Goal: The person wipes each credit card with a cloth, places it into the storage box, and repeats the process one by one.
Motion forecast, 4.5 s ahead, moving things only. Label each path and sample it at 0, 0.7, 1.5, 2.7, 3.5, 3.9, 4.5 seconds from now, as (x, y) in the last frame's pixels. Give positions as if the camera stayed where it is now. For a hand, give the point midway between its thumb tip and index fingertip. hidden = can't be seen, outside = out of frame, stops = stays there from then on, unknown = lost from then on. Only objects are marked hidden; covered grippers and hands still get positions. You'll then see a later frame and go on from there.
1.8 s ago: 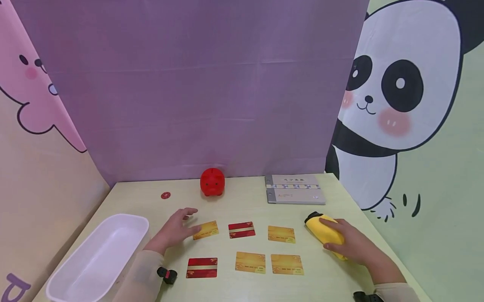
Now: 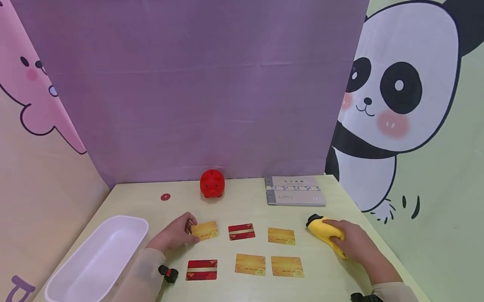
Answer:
gold credit card: (205, 231) (207, 220) (231, 222) (238, 233) (234, 228) (233, 227) (230, 223)
yellow cloth with black edge: (325, 231) (318, 217) (281, 211) (256, 225) (268, 219) (271, 217) (273, 215)
left hand: (208, 228) (209, 214) (230, 217) (240, 221) (233, 221) stops
right hand: (333, 228) (326, 211) (291, 209) (267, 228) (279, 221) (281, 218) (283, 216)

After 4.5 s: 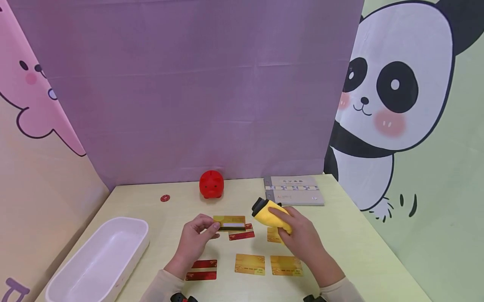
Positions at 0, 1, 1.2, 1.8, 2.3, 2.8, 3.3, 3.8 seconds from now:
yellow cloth with black edge: (271, 215) (271, 214) (269, 214) (262, 215) (255, 220) (247, 226) (252, 224) (252, 218)
right hand: (281, 215) (281, 215) (279, 215) (273, 216) (266, 222) (258, 229) (263, 227) (263, 222)

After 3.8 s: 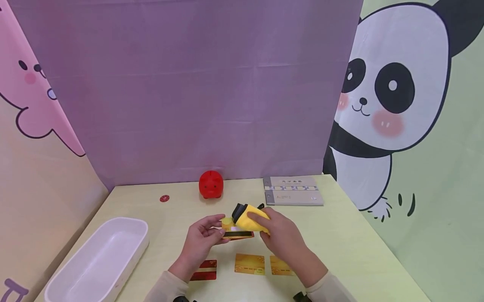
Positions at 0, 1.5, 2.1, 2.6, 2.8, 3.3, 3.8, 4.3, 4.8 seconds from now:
gold credit card: (234, 228) (209, 210) (175, 210) (139, 217) (127, 221) (112, 234) (115, 243) (120, 250) (114, 260)
yellow cloth with black edge: (252, 218) (295, 211) (301, 211) (306, 211) stops
left hand: (235, 219) (208, 210) (176, 211) (143, 218) (131, 222) (119, 235) (121, 241) (127, 245) (124, 246)
right hand: (263, 222) (304, 211) (310, 211) (315, 211) stops

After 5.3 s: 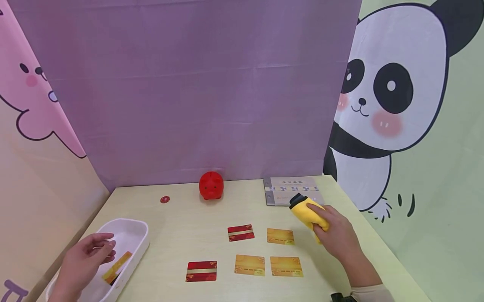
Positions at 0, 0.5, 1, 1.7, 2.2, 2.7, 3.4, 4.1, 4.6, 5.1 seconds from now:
red credit card with gold stripe: (201, 271) (201, 271) (201, 271) (201, 271) (201, 271) (202, 271) (201, 274) (201, 273) (199, 267) (202, 246)
yellow cloth with black edge: (309, 212) (312, 211) (314, 212) (319, 213) (320, 214) (319, 214) (318, 215) stops
left hand: (131, 237) (156, 227) (183, 227) (214, 243) (216, 257) (213, 265) (211, 268) (206, 268) (204, 258) (207, 238)

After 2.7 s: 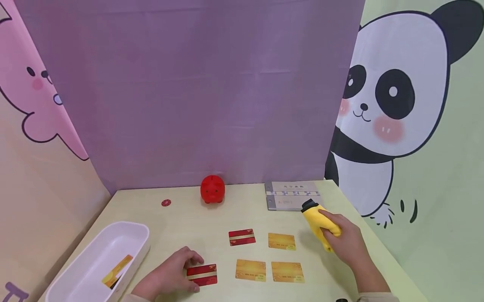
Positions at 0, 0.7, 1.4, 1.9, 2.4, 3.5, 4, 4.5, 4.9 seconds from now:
red credit card with gold stripe: (202, 275) (201, 279) (201, 278) (199, 271) (203, 249) (223, 232) (234, 236) (239, 239) (239, 239)
yellow cloth with black edge: (321, 219) (320, 219) (320, 219) (319, 219) (317, 220) (299, 212) (284, 216) (276, 220) (271, 224)
left hand: (214, 269) (212, 272) (207, 272) (205, 262) (207, 242) (223, 224) (233, 228) (236, 232) (237, 232)
right hand: (326, 216) (326, 217) (326, 217) (325, 218) (323, 218) (306, 211) (292, 214) (285, 219) (280, 223)

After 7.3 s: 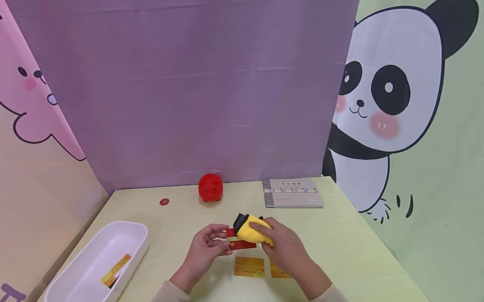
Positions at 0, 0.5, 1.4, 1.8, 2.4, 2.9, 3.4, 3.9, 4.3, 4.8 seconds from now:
red credit card with gold stripe: (239, 240) (234, 239) (235, 235) (233, 234) (227, 232) (229, 231) (230, 232) (230, 236) (235, 233) (235, 238)
yellow cloth with black edge: (253, 230) (252, 232) (269, 222) (270, 221) (269, 221) (267, 219) (253, 229) (249, 230) (256, 227) (251, 228)
left hand: (239, 230) (236, 229) (233, 228) (231, 229) (227, 224) (229, 225) (233, 227) (237, 229) stops
right hand: (264, 231) (262, 234) (278, 222) (279, 220) (278, 220) (277, 220) (263, 230) (261, 231) (267, 229) (262, 230)

